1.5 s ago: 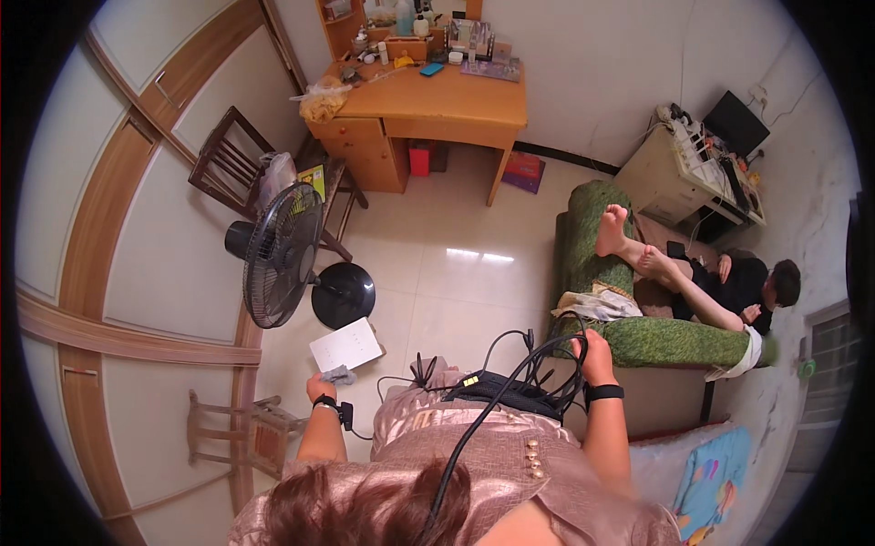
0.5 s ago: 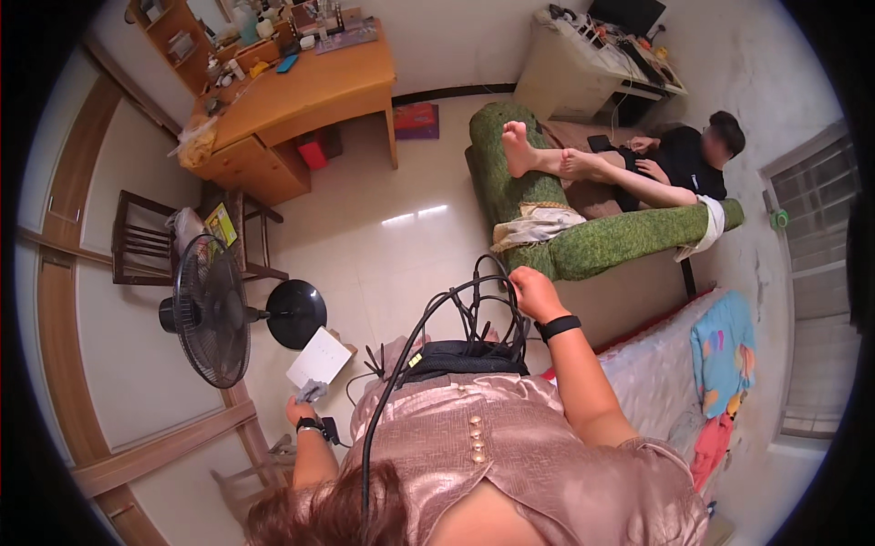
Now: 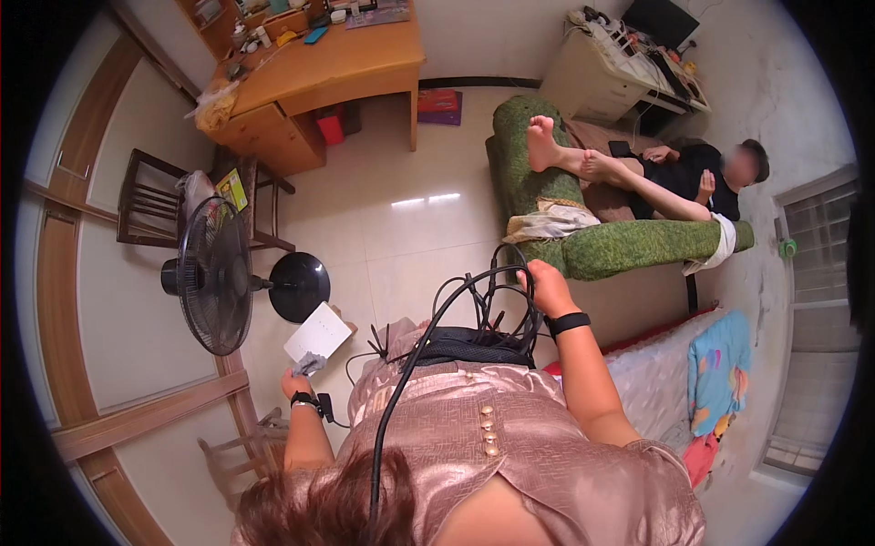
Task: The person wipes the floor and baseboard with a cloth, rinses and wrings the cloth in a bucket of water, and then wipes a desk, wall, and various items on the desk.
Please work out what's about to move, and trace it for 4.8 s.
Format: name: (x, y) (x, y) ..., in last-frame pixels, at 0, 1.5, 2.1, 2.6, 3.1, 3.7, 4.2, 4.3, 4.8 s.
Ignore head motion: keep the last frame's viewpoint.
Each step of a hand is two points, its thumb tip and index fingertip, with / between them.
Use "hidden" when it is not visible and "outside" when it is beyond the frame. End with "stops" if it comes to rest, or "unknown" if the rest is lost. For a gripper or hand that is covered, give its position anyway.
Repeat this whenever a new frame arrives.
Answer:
gray cleaning cloth: (309, 364) (308, 286) (478, 46) (516, 27) (538, 1) (559, 20) (565, 40) stops
left hand: (296, 371)/(295, 365) (302, 291)/(297, 290) (468, 40)/(472, 42) (514, 16)/(519, 18) outside (558, 19)/(563, 16) (562, 19)/(561, 20) (567, 22)/(566, 24) (577, 36)/(572, 37)
right hand: (522, 271)/(526, 272) (521, 242)/(522, 241) (524, 73)/(514, 62) (527, 18)/(510, 18) (573, 4)/outside (566, 19)/(561, 27) (573, 41)/(570, 42) stops

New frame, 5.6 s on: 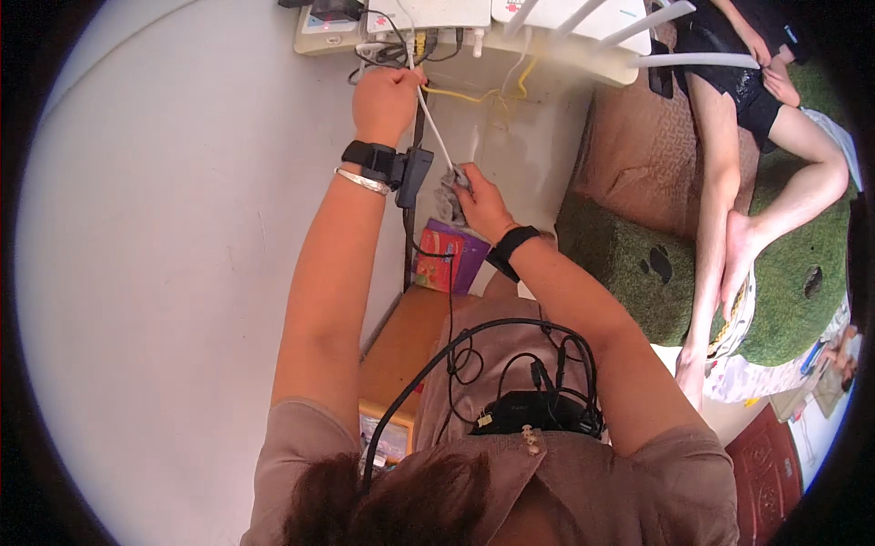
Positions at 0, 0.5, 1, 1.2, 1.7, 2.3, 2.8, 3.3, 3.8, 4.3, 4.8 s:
gray cleaning cloth: (453, 198) (484, 238) (469, 239) (458, 239) (444, 243) (409, 203) (433, 210) (462, 221) (455, 190) (343, 116) (328, 106)
long white cable: (436, 132) (441, 160) (380, 173) (371, 171) (357, 176) (313, 174) (343, 173) (354, 162) (331, 191) (309, 190) (343, 204)
left hand: (418, 67)/(420, 76) (411, 62)/(405, 75) (450, 198)/(461, 191) (433, 188)/(453, 186) (259, 131)/(290, 136) (193, 89)/(259, 64) (377, 223)/(398, 217) (349, 209)/(360, 206) (315, 235)/(318, 235) (302, 244)/(306, 245) (334, 234)/(333, 231)
right hand: (455, 185)/(459, 169) (491, 227)/(492, 213) (467, 221)/(463, 199) (458, 226)/(450, 201) (452, 237)/(441, 215) (415, 193)/(413, 175) (449, 179)/(443, 169) (464, 200)/(459, 186) (456, 165)/(449, 152) (341, 86)/(365, 80) (320, 86)/(331, 88)

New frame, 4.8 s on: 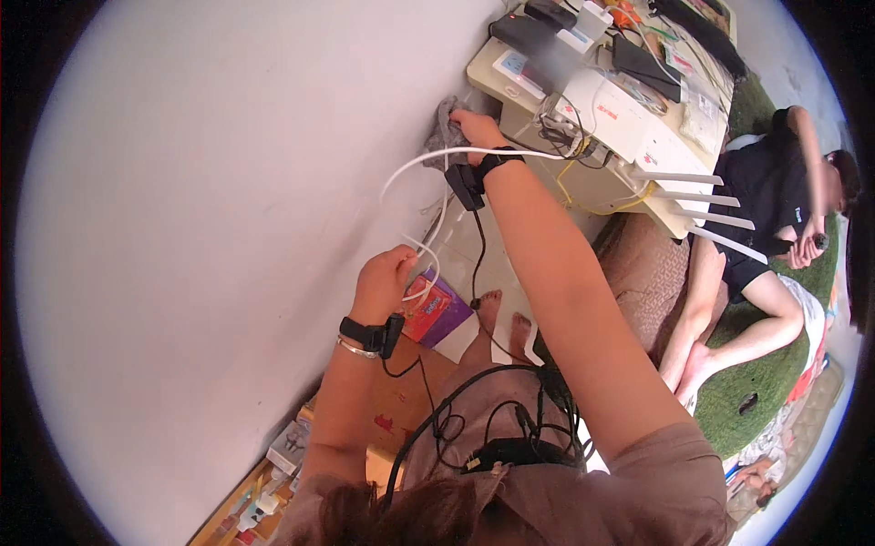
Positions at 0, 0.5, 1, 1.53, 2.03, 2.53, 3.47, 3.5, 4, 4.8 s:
gray cleaning cloth: (443, 132) (463, 134) (466, 143) (466, 223) (521, 301) (525, 310) (510, 350) (510, 352) (582, 353) (541, 262)
long white cable: (396, 225) (440, 193) (428, 222) (463, 183) (493, 210) (510, 232) (470, 270) (474, 269) (424, 222) (499, 164)
left hand: (410, 255)/(408, 252) (437, 134)/(436, 129) (450, 117)/(458, 113) (457, 113)/(460, 116) (462, 103)/(453, 109) (441, 301)/(449, 296) (443, 180)/(458, 191) (438, 170)/(454, 182) (394, 151)/(401, 163) (488, 163)/(486, 158)
right hand: (451, 112)/(452, 118) (467, 116)/(469, 118) (465, 126)/(472, 124) (470, 219)/(475, 211) (519, 298)/(515, 283) (524, 295)/(512, 284) (512, 346)/(505, 335) (514, 351)/(508, 338) (584, 342)/(574, 329) (558, 240)/(549, 225)

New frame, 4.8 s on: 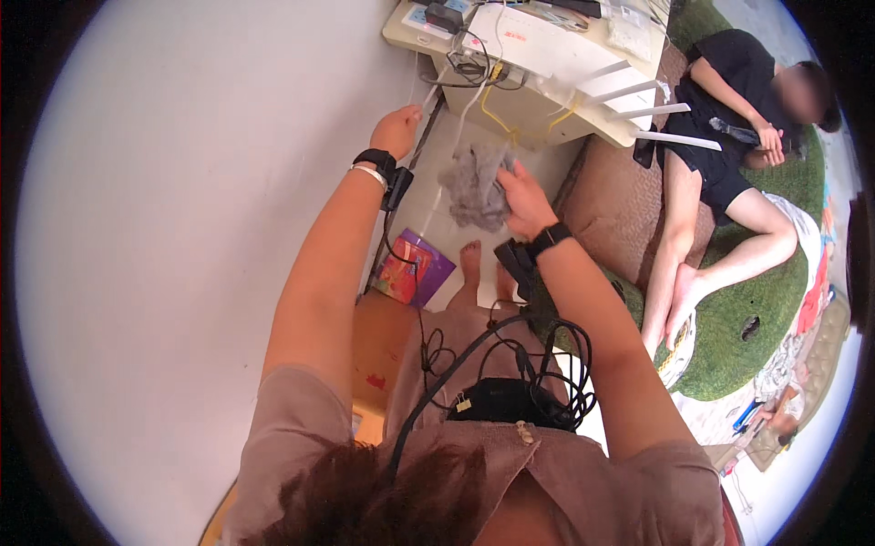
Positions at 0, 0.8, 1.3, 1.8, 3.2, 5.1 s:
gray cleaning cloth: (477, 187) (442, 124) (445, 128) (451, 167) (465, 245) (580, 232)
long white cable: (429, 109) (441, 88) (457, 93) (454, 113) (449, 178) (396, 121)
left hand: (417, 109)/(417, 106) (434, 85)/(428, 93) (457, 85)/(455, 83) (455, 78)/(463, 79) (434, 134)/(445, 147) (463, 141)/(446, 117)
right hand: (488, 163)/(480, 151) (445, 92)/(440, 93) (447, 103)/(442, 101) (451, 150)/(444, 145) (469, 240)/(461, 234) (620, 231)/(602, 209)

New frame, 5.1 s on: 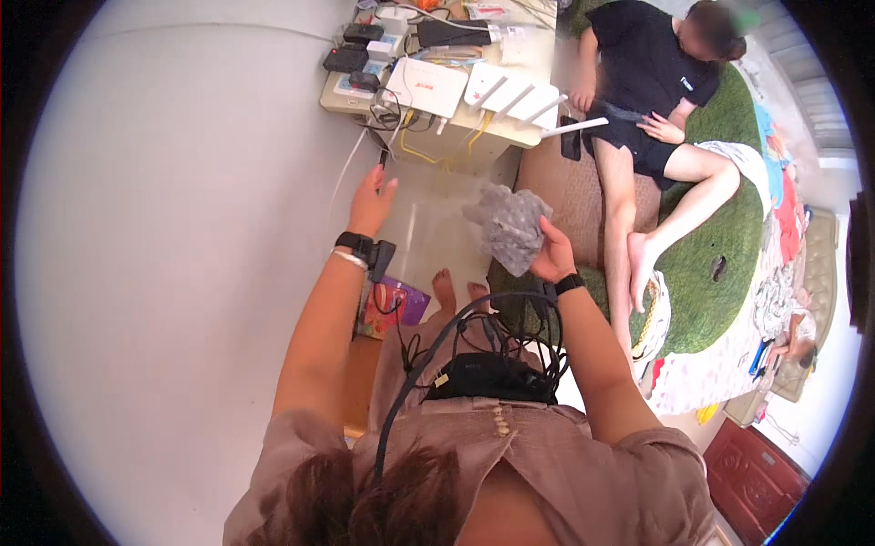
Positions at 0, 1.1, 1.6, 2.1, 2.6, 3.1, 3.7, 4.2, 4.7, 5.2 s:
gray cleaning cloth: (509, 227) (466, 14) (395, 80) (414, 78) (449, 86) (410, 80) (507, 38) (747, 96) (605, 50) (492, 83)
left hand: (395, 180)/(379, 164) (404, 115)/(385, 102) (402, 116)/(379, 105) (405, 117)/(382, 106) (404, 114)/(384, 112) (402, 116)/(383, 113) (403, 104)/(385, 94) (479, 117)/(478, 102) (473, 125)/(469, 126) (470, 126)/(475, 121)
right hand: (542, 214)/(522, 202) outside (435, 92)/(393, 88) (421, 90)/(395, 88) (462, 99)/(450, 104) (416, 73)/(403, 79) (525, 25)/(494, 19) (799, 82)/(781, 60) (630, 52)/(609, 31) (493, 88)/(469, 85)

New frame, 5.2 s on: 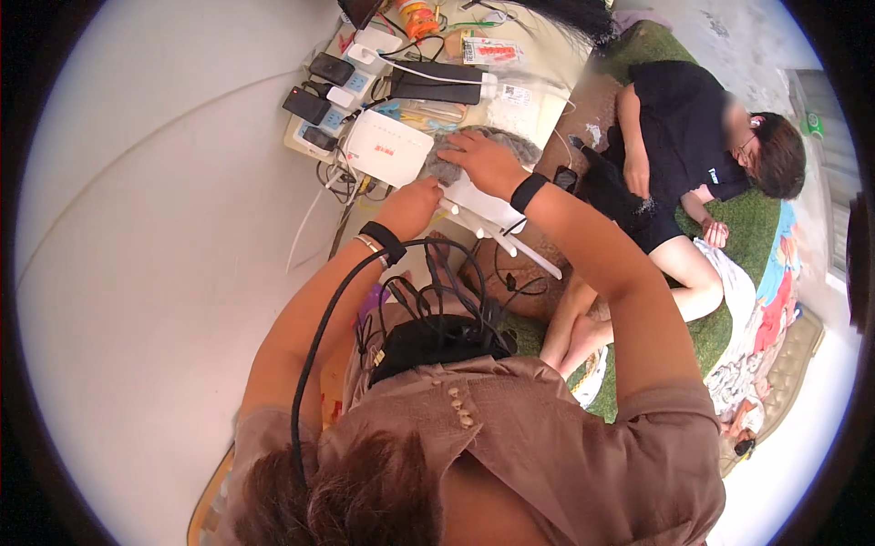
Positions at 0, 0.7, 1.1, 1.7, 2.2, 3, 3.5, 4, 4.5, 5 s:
gray cleaning cloth: (472, 154) (495, 198) (486, 176) (524, 233) (479, 159) (548, 232) (548, 188) (484, 177) (479, 151) (470, 210)
white router with four antennas: (481, 195) (474, 197) (475, 197) (473, 195) (474, 201) (462, 224) (428, 245) (374, 279) (355, 281) (351, 283)
left hand: (430, 204)/(439, 196) (423, 197)/(428, 190) (422, 197)/(430, 190) (424, 196)/(426, 191) (421, 196)/(428, 187) (410, 232)/(415, 224) (385, 267)/(385, 256) (354, 299)/(353, 288) (329, 302)/(330, 292) (323, 302)/(327, 292)
right hand: (471, 160)/(444, 151) (500, 203)/(479, 195) (472, 206)/(455, 201) (529, 259)/(515, 252) (475, 161)/(460, 151) (572, 239)/(567, 216) (558, 184)/(556, 162) (472, 182)/(463, 163) (492, 152)/(488, 129) (445, 220)/(421, 211)

